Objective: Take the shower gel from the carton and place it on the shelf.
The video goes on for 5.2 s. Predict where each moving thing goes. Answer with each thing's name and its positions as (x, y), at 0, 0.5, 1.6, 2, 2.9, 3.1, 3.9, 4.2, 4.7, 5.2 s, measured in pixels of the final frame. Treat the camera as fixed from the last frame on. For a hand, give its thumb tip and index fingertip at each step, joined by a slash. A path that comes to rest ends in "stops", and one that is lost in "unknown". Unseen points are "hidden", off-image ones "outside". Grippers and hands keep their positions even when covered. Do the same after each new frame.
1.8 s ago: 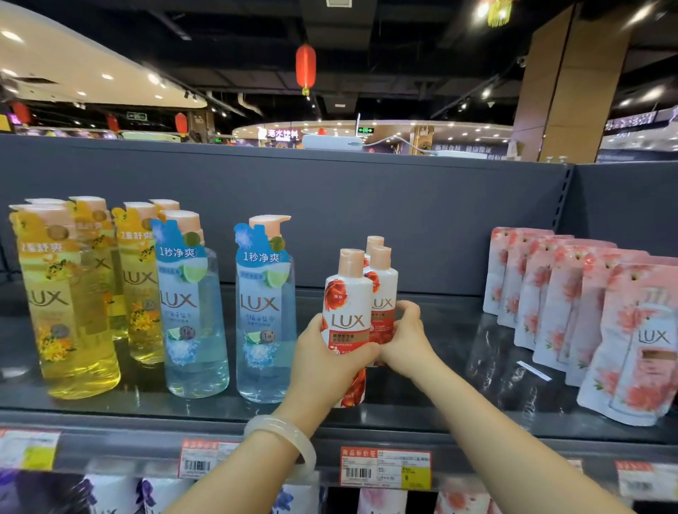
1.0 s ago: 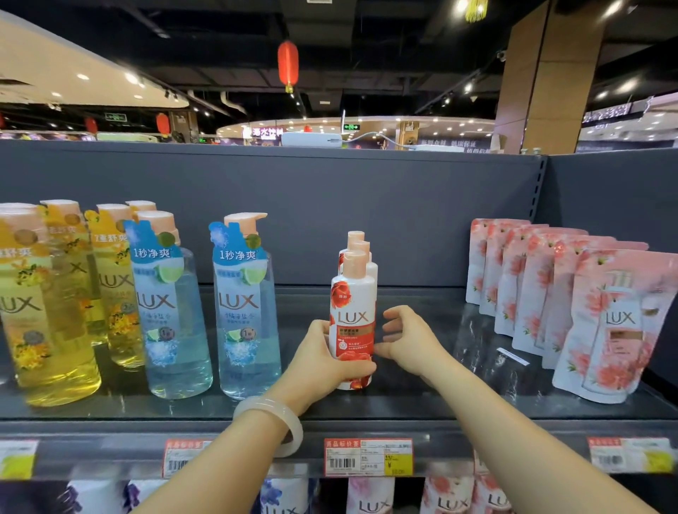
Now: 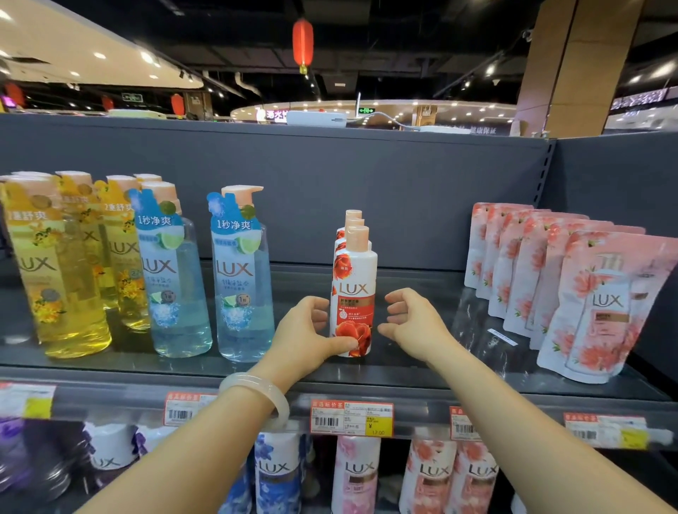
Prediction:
left hand: (360, 337)/(334, 302) (275, 401)/(275, 373) unknown
right hand: (379, 324)/(386, 296) (269, 364)/(256, 345) outside outside outside outside outside outside unknown

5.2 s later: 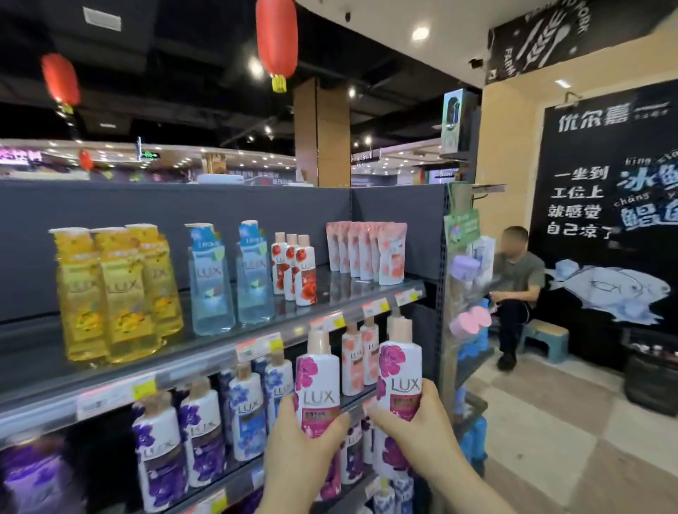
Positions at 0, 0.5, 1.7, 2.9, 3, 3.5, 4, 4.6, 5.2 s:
white LUX bottle with magenta flowers: (319, 411) (360, 276) (337, 258) (320, 262) (318, 263) (318, 263) (317, 263) (340, 252) hidden
white LUX bottle with magenta flowers: (398, 397) (398, 268) (329, 258) (336, 258) (337, 258) (339, 258) (340, 258) (356, 246) hidden
left hand: (349, 411)/(321, 401) (375, 280)/(361, 275) (345, 260)/(333, 254) (332, 264)/(315, 260) (330, 265)/(313, 261) (332, 272)/(309, 267) (333, 275)/(308, 270) (347, 285)/(341, 273) outside
right hand: (369, 408)/(392, 385) (382, 275)/(393, 265) (315, 269)/(322, 260) (324, 270)/(329, 260) (325, 271)/(329, 260) (330, 276)/(333, 266) (333, 277)/(334, 265) (339, 273)/(337, 261) outside

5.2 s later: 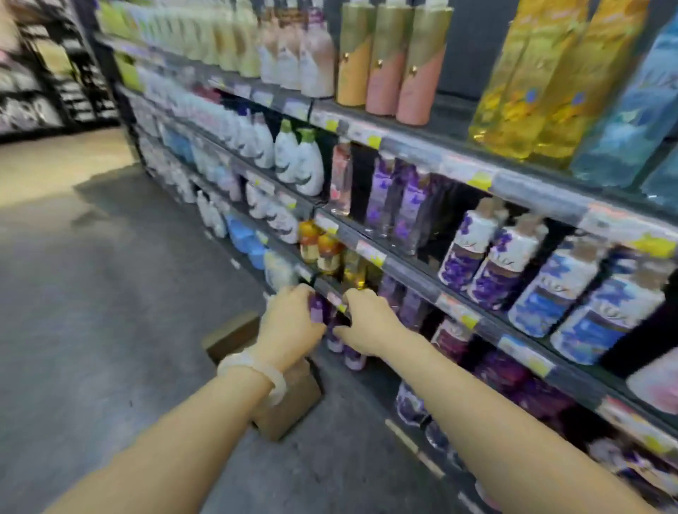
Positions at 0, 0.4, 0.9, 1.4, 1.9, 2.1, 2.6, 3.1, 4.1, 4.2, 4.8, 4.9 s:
white LUX bottle with magenta flowers: hidden (261, 399) (261, 399) (261, 399) (263, 397) (257, 393) (252, 377) (264, 315) (434, 210) (491, 220) outside outside
white LUX bottle with magenta flowers: hidden (269, 403) (269, 403) (269, 403) (272, 400) (264, 399) (263, 392) (280, 331) (470, 248) (553, 278) outside outside
left hand: (325, 317)/(314, 298) (225, 316)/(216, 298) (223, 305)/(225, 299) (242, 360)/(246, 359) (259, 405)/(261, 392) (254, 400)/(254, 395) (249, 388)/(249, 380) (263, 326)/(260, 319) (424, 247)/(424, 212) (484, 262)/(479, 224) outside outside
right hand: (331, 325)/(347, 300) (244, 320)/(259, 304) (251, 310)/(260, 312) (251, 372)/(259, 377) (263, 399)/(272, 403) (259, 397)/(268, 401) (254, 388)/(267, 391) (269, 325)/(282, 329) (434, 218)/(478, 233) (506, 245)/(546, 261) outside outside

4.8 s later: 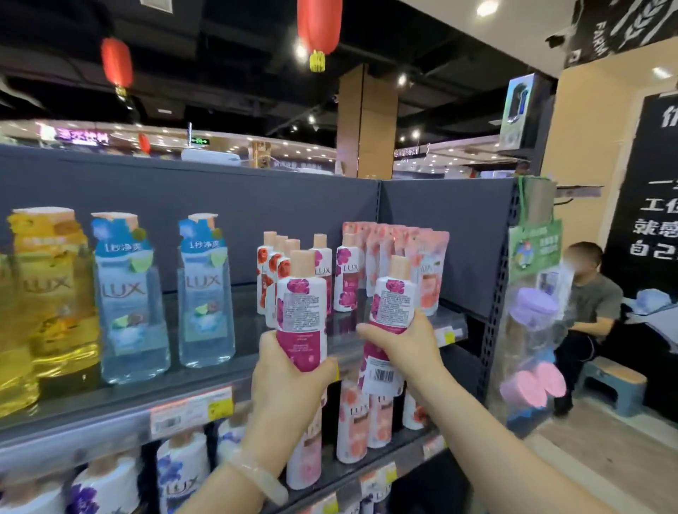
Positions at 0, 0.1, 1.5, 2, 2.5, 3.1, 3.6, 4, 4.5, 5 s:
white LUX bottle with magenta flowers: (302, 329) (318, 302) (334, 277) (328, 288) (328, 287) (336, 282) (332, 284) stops
white LUX bottle with magenta flowers: (389, 326) (392, 298) (361, 283) (362, 282) (360, 283) (360, 282) (362, 282) (367, 285) (364, 283) (361, 282)
left hand: (332, 360)/(300, 339) (344, 329)/(318, 309) (355, 292)/(333, 278) (354, 306)/(323, 293) (348, 306)/(312, 290) (357, 302)/(326, 287) (352, 300)/(316, 286) (355, 306)/(316, 285) (344, 309)/(322, 291) (346, 309)/(325, 292)
right hand: (354, 329)/(372, 314) (363, 301)/(376, 288) (356, 304)/(366, 274) (355, 311)/(366, 279) (354, 311)/(364, 282) (352, 312)/(362, 289) (355, 308)/(363, 293) (363, 317)/(360, 292) (361, 320)/(364, 296) (349, 314)/(367, 295)

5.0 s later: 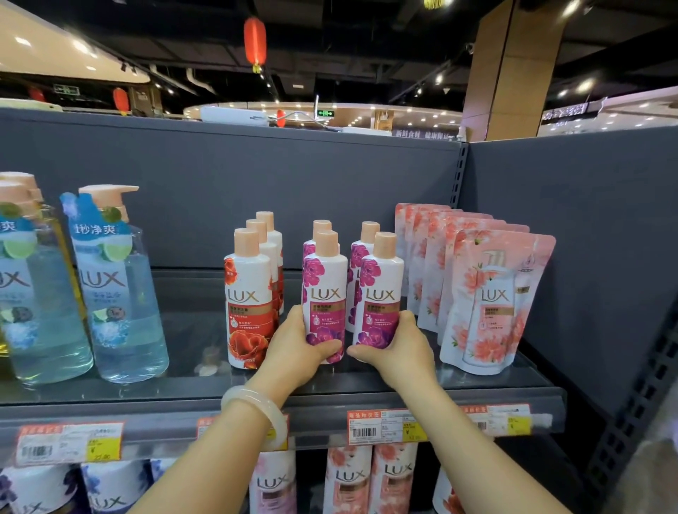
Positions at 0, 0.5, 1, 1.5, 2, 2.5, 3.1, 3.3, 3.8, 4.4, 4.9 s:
white LUX bottle with magenta flowers: (325, 299) (327, 300) (328, 303) (325, 303) (324, 303) (322, 304) (317, 311) stops
left hand: (340, 339)/(321, 306) (340, 341)/(321, 306) (343, 347)/(323, 308) (253, 326)/(209, 298) (278, 343)/(245, 308) (278, 344)/(246, 308) (275, 347)/(239, 308) (269, 348)/(242, 314) (270, 352)/(247, 314) (271, 351)/(242, 311) (269, 350)/(238, 305)
right hand: (345, 347)/(383, 323) (344, 347)/(379, 325) (347, 349)/(380, 326) (360, 340)/(388, 310) (298, 344)/(350, 299) (295, 329)/(349, 294) (311, 334)/(362, 300) (357, 334)/(394, 303) (359, 350)/(362, 323) (362, 355)/(364, 321) (356, 341)/(352, 318)

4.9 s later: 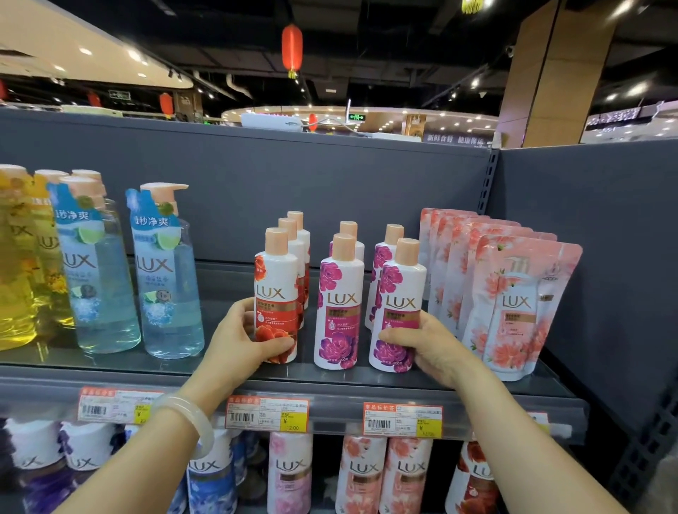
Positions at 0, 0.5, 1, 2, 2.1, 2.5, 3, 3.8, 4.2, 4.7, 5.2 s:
blue LUX pump bottle: (166, 273) (166, 273) (166, 273) (183, 273) (184, 275) (191, 282) (190, 287) (190, 287) (190, 287) (190, 287) hidden
yellow LUX pump bottle: (8, 270) (8, 270) (8, 270) (8, 270) (8, 270) (8, 270) (3, 266) (12, 268) outside stops
left hand: (294, 339)/(267, 297) (295, 334)/(256, 289) (336, 343)/(235, 279) (143, 323)/(102, 293) (141, 323)/(99, 296) (138, 324)/(97, 294) (7, 312)/outside (4, 308)/outside outside outside outside
right hand: (375, 337)/(372, 315) (387, 335)/(417, 293) (362, 366)/(420, 301) (142, 329)/(185, 295) (135, 334)/(183, 301) (144, 336)/(184, 300) outside outside/(17, 287) outside outside outside

